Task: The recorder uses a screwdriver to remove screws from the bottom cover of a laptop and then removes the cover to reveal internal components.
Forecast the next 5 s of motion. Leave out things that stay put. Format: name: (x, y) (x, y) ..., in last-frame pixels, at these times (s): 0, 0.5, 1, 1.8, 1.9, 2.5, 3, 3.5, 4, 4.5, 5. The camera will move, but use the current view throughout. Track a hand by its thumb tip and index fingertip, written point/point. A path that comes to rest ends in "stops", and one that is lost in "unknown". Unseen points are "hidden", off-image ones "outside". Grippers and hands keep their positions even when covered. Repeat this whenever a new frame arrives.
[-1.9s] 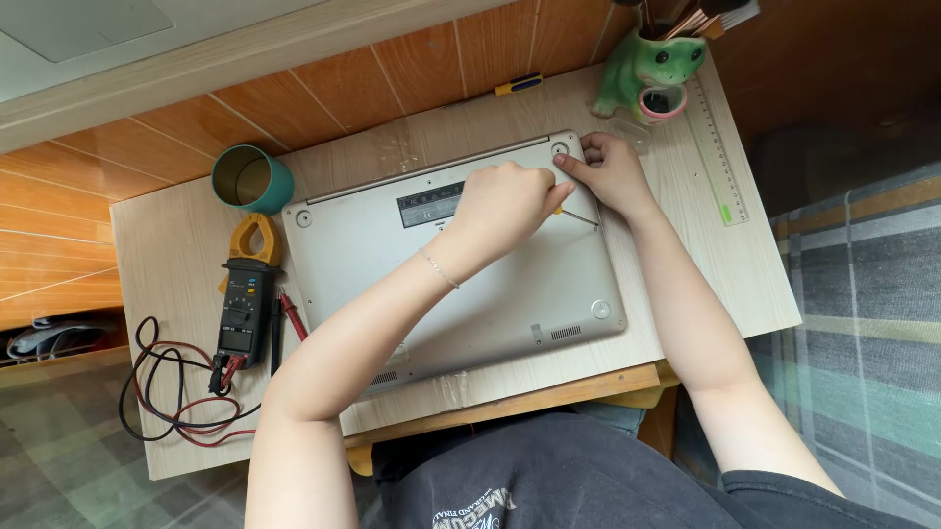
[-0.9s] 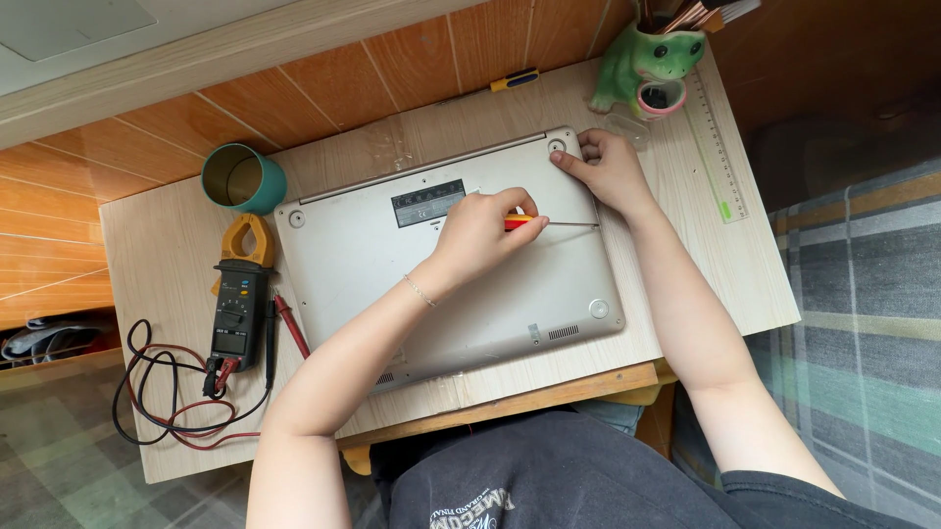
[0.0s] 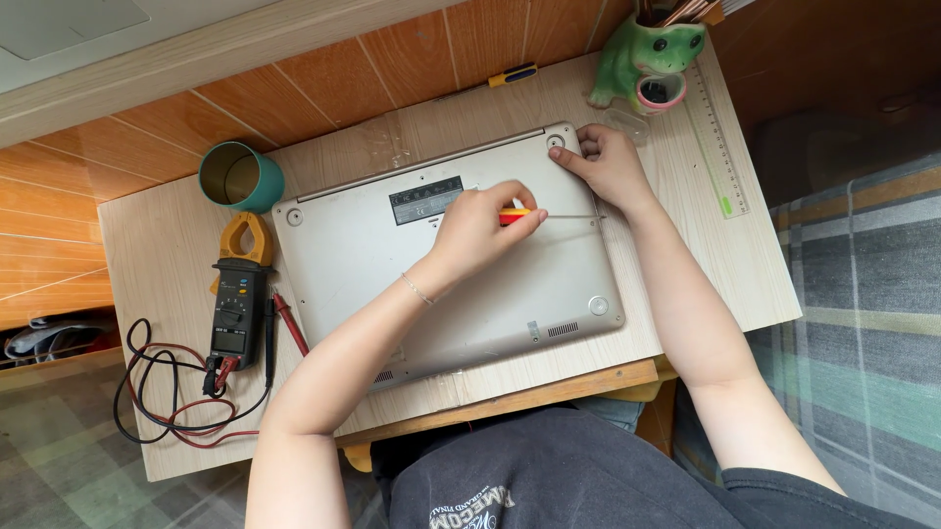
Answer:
red and yellow screwdriver: (531, 216) (564, 165) (561, 162) (568, 198) (568, 199) hidden hidden hidden hidden hidden hidden
left hand: (543, 216)/(526, 213) (567, 132)/(560, 152) (567, 129)/(555, 148) (572, 202)/(564, 182) (572, 202)/(564, 182) (605, 199)/(601, 196) (609, 208)/(626, 189) (616, 198)/(614, 193) (598, 195)/(597, 193) (616, 208)/(619, 200) (591, 194)/(590, 190)
right hand: (552, 153)/(573, 158) (562, 154)/(568, 147) (564, 153)/(566, 152) (564, 154)/(569, 145) (562, 154)/(568, 148) (552, 156)/(568, 156) (555, 150)/(573, 137) (554, 142)/(576, 130) (555, 144)/(568, 137) stops

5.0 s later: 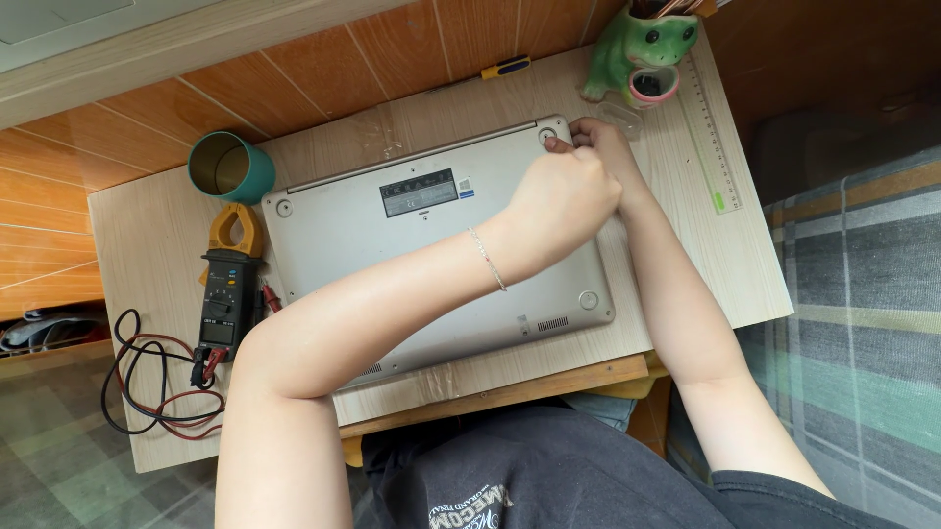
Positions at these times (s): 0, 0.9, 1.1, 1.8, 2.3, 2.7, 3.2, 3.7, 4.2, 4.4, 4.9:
red and yellow screwdriver: hidden (465, 241) (392, 285) (389, 296) (392, 299) (392, 299) (392, 297) (374, 309) (424, 288) (430, 277) (440, 265)
left hand: (583, 196)/(582, 192) (447, 248)/(456, 250) (379, 298)/(391, 292) (376, 308)/(381, 298) (382, 311)/(385, 300) (380, 311)/(383, 301) (380, 310)/(383, 300) (363, 322)/(366, 311) (414, 300)/(409, 287) (422, 289)/(418, 278) (433, 280)/(429, 269)
right hand: (547, 143)/(562, 141) (575, 149)/(580, 139) (589, 212)/(589, 199) (593, 223)/(594, 214) (593, 221)/(595, 224) (592, 222)/(592, 224) (596, 219)/(595, 226) (501, 240)/(506, 232) (573, 174)/(582, 166) (605, 143)/(618, 146) (597, 145)/(607, 147)

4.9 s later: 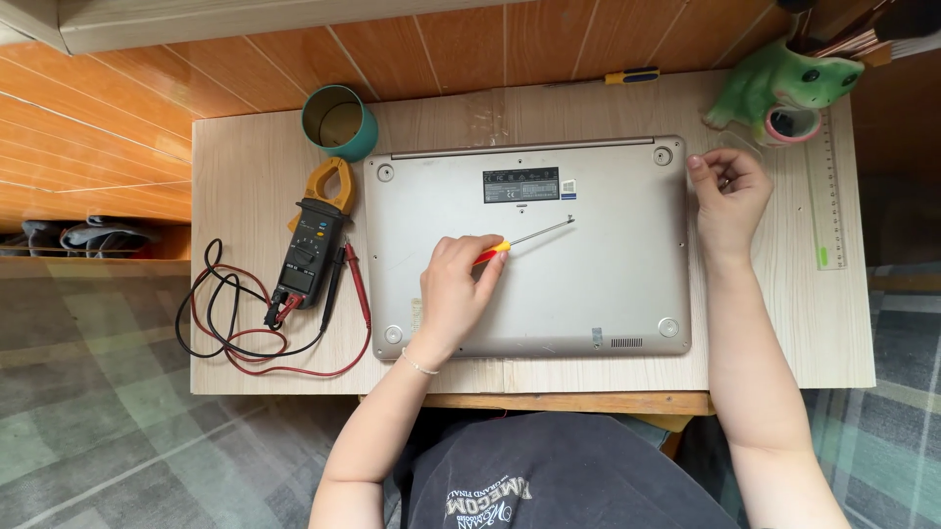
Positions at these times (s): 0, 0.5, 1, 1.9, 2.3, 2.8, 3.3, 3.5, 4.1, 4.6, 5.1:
red and yellow screwdriver: (513, 244) (486, 237) (281, 173) (655, 312) (668, 324) (682, 337) (694, 349) (685, 338) hidden hidden (470, 323)
tiny screw: (570, 219) (550, 204) hidden hidden hidden hidden hidden hidden hidden hidden hidden
left hand: (504, 256)/(500, 245) (476, 248)/(473, 236) (280, 176)/(270, 172) (613, 317)/(627, 306) (663, 352)/(655, 339) (692, 401)/(680, 380) (723, 382)/(743, 376) (727, 379)/(739, 370) (745, 370)/(740, 367) (712, 362)/(699, 369) (476, 348)/(445, 301)
right hand: (691, 158)/(700, 162) (689, 158)/(697, 162) (678, 156)/(685, 160) (636, 182)/(674, 134) (633, 180)/(670, 135) (630, 175)/(667, 133) (638, 174)/(673, 133) (638, 174)/(674, 133) (639, 172)/(671, 131) (639, 172)/(671, 133) (644, 173)/(677, 143)

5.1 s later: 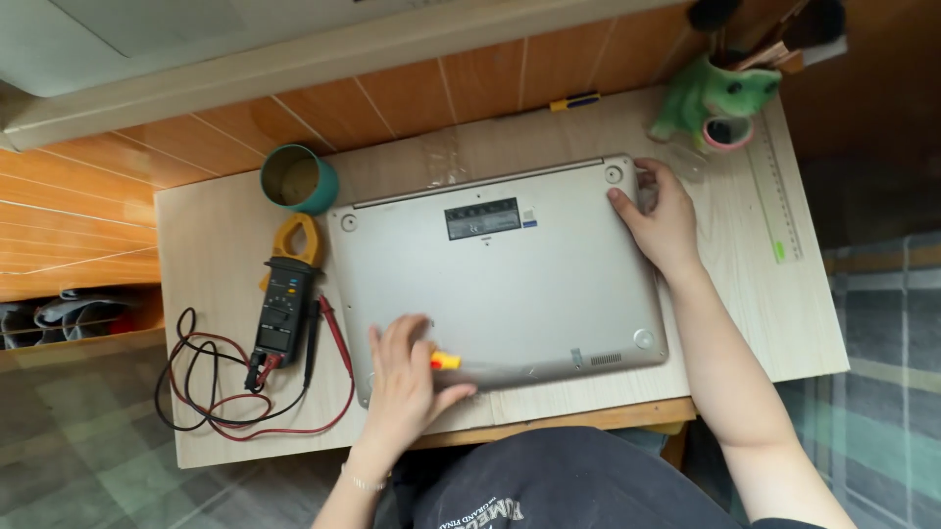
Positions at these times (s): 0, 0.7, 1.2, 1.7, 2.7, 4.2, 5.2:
silver laptop: (496, 276) (496, 253) (494, 208) stops
red and yellow screwdriver: (462, 363) (437, 357) (437, 310) (494, 309) hidden hidden hidden
left hand: (471, 386)/(433, 344) (448, 371)/(400, 346) (452, 329)/(402, 301) (481, 317)/(452, 292) (662, 281)/(647, 277) (688, 302)/(676, 308) (719, 284)/(713, 281)
right hand: (611, 192)/(638, 160) (610, 195)/(646, 160) (607, 161)/(640, 116) (633, 163)/(646, 124) (624, 181)/(646, 109) (622, 181)/(641, 110) (619, 181)/(631, 113)

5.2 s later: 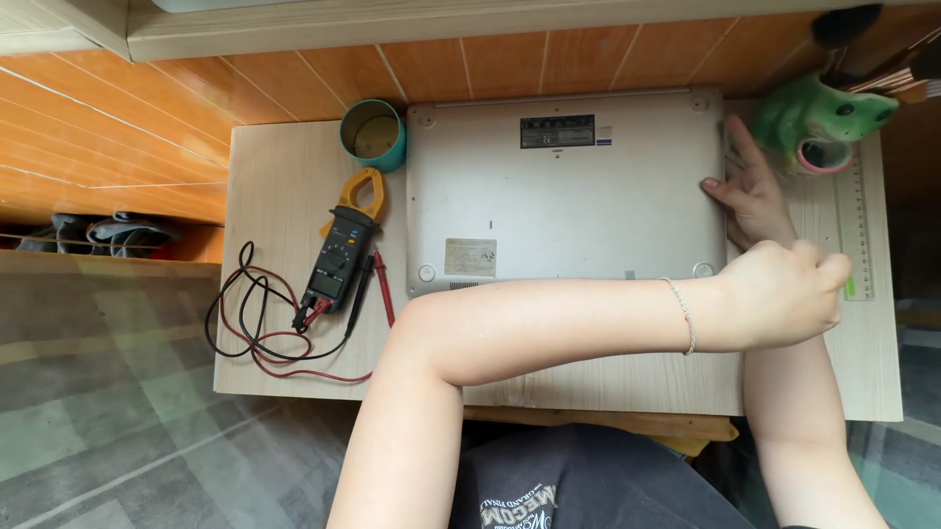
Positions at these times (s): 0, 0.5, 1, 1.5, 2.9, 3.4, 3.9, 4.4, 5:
left hand: (801, 305)/(794, 301) (785, 283)/(781, 285) (797, 297)/(798, 293) (788, 292)/(789, 290) (708, 270)/(700, 270) (658, 334)/(664, 306) stops

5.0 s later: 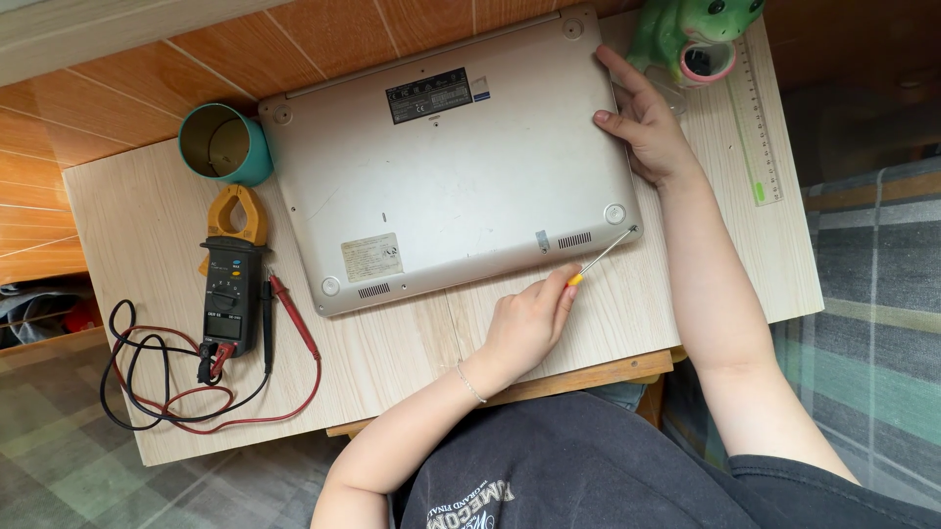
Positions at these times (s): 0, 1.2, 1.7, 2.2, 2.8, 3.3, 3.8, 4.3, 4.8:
silver laptop: (447, 162) (447, 162) (447, 162) (447, 162) (447, 162) (447, 162) (457, 185) (467, 197) (468, 201)
red and yellow screwdriver: (588, 267) (450, 188) (456, 185) (445, 188) (399, 217) stops
left hand: (575, 290)/(575, 266) (418, 222)/(399, 193) (253, 342)/(250, 340) (447, 235)/(437, 212) (369, 265)/(363, 251) (375, 273)/(335, 246) (381, 284)/(338, 262) (387, 303)/(333, 274) (497, 302)/(504, 265)
right hand: (592, 120)/(600, 50) (596, 126)/(596, 60) (600, 125)/(603, 59) (604, 124)/(610, 58) (640, 114)/(642, 68) (635, 128)/(656, 91) (594, 168)/(630, 132) (598, 137)/(621, 118) (528, 49)/(532, 58)

